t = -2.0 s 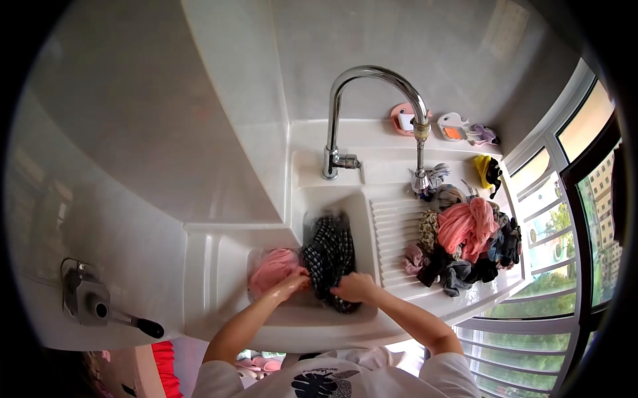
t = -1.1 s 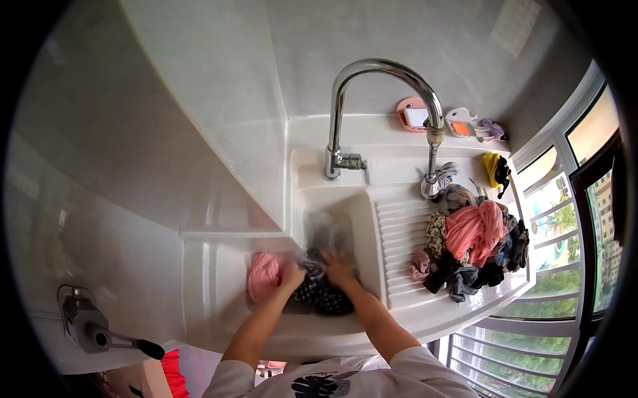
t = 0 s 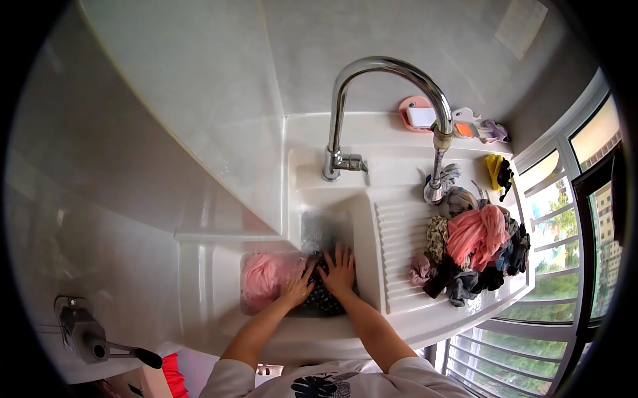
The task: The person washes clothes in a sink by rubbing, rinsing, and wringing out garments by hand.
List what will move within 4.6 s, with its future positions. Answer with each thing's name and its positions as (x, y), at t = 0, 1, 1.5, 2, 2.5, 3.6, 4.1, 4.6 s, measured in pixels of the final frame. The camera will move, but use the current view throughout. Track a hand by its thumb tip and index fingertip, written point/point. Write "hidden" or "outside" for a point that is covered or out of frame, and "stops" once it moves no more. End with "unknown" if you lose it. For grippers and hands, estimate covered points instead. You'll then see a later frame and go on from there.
black and white checked garment: (322, 292) (318, 295) (323, 288) (325, 294) (381, 253) (328, 274) (316, 280) (311, 298)
left hand: (313, 283)/(313, 262) (300, 285)/(294, 277) (300, 278)/(306, 269) (314, 258)/(322, 252) (366, 287)/(349, 236) (286, 254)/(297, 252) (317, 250)/(316, 255) (318, 278)/(318, 282)
right hand: (319, 268)/(326, 249) (325, 277)/(320, 269) (337, 275)/(337, 265) (322, 278)/(323, 253) (451, 243)/(439, 221) (364, 242)/(344, 228) (318, 310)/(316, 293) (314, 316)/(317, 308)

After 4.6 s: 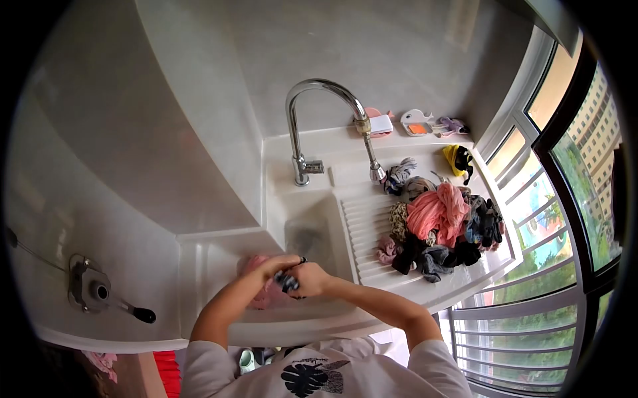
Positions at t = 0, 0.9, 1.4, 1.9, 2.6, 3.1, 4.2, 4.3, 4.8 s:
black and white checked garment: (289, 279) (320, 252) (283, 279) (285, 297) (428, 173) (417, 181) stops
light pink garment: (259, 281) (259, 281) (259, 281) (259, 281) (258, 281) (273, 286) (299, 276) (301, 281) (298, 271)
left hand: (299, 269)/(300, 273) (317, 277)/(304, 257) (296, 245)/(307, 246) (322, 268)/(315, 270) (259, 271)/(253, 260) (275, 272)/(274, 273) (282, 259)/(275, 252) (279, 269)/(276, 266) (271, 269)/(276, 261)
right hand: (292, 291)/(294, 285) (333, 229)/(318, 228) (283, 287)/(273, 272) (283, 304)/(283, 298) (420, 194)/(418, 173) (349, 242)/(357, 238) (311, 254)/(310, 257) (308, 264)/(311, 267) (336, 247)/(330, 241)

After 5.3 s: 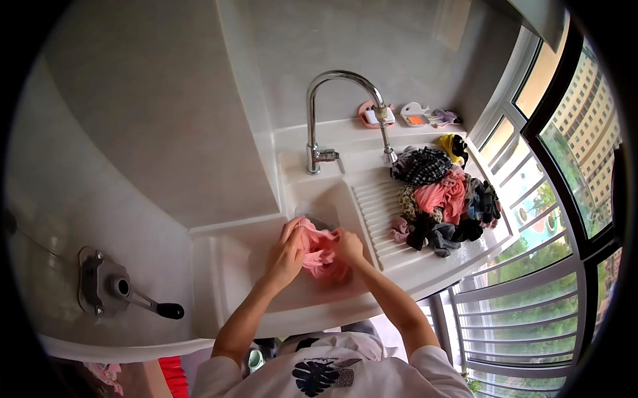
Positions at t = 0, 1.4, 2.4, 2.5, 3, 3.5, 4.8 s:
light pink garment: (321, 251) (295, 262) (304, 244) (306, 239) (319, 242) (299, 261) (297, 264)
left hand: (298, 245)/(304, 224) (266, 265)/(261, 242) (276, 251)/(280, 246) (274, 247)/(279, 242) (285, 268)/(287, 269) (271, 264)/(268, 267) (274, 267)/(267, 266)
right hand: (329, 238)/(335, 235) (301, 278)/(298, 269) (340, 242)/(341, 240) (348, 233)/(347, 233) (330, 219)/(330, 217) (319, 278)/(318, 272) (318, 253)/(320, 251)

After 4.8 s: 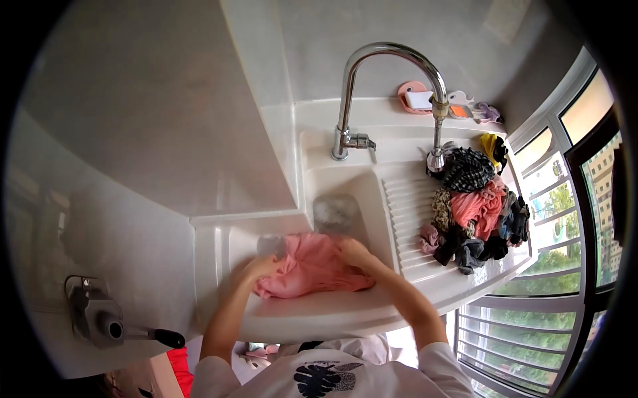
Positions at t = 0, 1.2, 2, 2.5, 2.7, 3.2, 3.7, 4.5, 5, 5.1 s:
left hand: (284, 263)/(277, 259) (313, 241)/(320, 240) (301, 254)/(293, 244) (291, 250)/(291, 245) (307, 239)/(315, 237) (285, 238)/(293, 241) (302, 257)/(303, 250) (303, 242)/(310, 240) (304, 266)/(304, 248) (303, 257)/(300, 242)
right hand: (334, 250)/(337, 246) (317, 250)/(322, 239) (327, 250)/(323, 239) (330, 246)/(332, 232) (303, 251)/(314, 242) (326, 238)/(331, 228) (331, 258)/(329, 240) (301, 246)/(306, 244) (331, 245)/(330, 232) (340, 221)/(344, 214)

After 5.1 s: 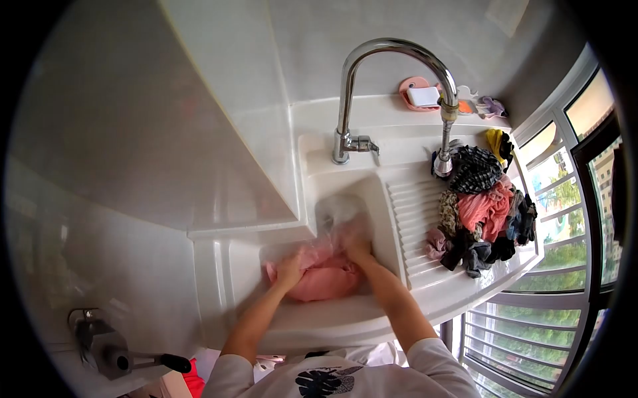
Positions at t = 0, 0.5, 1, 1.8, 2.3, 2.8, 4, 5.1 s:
light pink garment: (321, 272) (319, 256) (316, 277) (319, 271) (321, 277) (326, 275) stops
left hand: (307, 265)/(303, 249) (275, 255)/(271, 234) (287, 291)/(290, 291) (276, 283)/(267, 272) (310, 281)/(306, 270) (305, 245)/(315, 243) (305, 255)/(310, 257) (311, 253)/(323, 257)
right hand: (343, 227)/(347, 218) (386, 205)/(388, 205) (364, 272)/(365, 267) (347, 246)/(350, 242) (334, 258)/(335, 248) (308, 264)/(310, 254) (331, 245)/(334, 242) (342, 238)/(348, 236)

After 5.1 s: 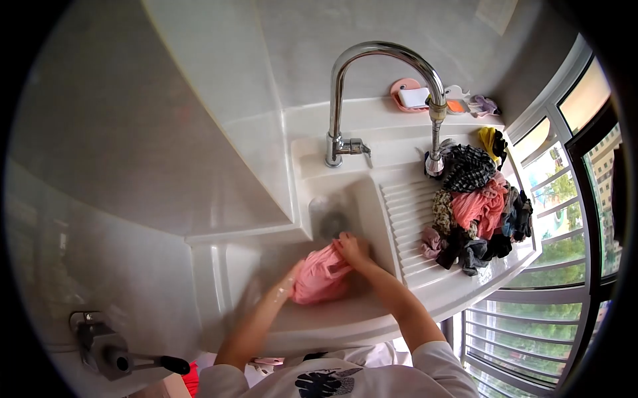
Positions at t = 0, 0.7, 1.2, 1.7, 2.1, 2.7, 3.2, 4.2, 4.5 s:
left hand: (307, 256)/(319, 259) (283, 252)/(295, 252) (309, 250)/(323, 250) (290, 254)/(292, 248) (299, 272)/(291, 267) (300, 266)/(294, 263) (318, 252)/(328, 248) (308, 258)/(309, 259) (310, 248)/(324, 245)
right hand: (337, 240)/(343, 238) (329, 259)/(333, 240) (286, 279)/(294, 273) (349, 281)/(354, 280) (319, 261)/(316, 243) (330, 262)/(328, 250) (297, 274)/(301, 269) (327, 260)/(327, 246) (301, 274)/(306, 258)

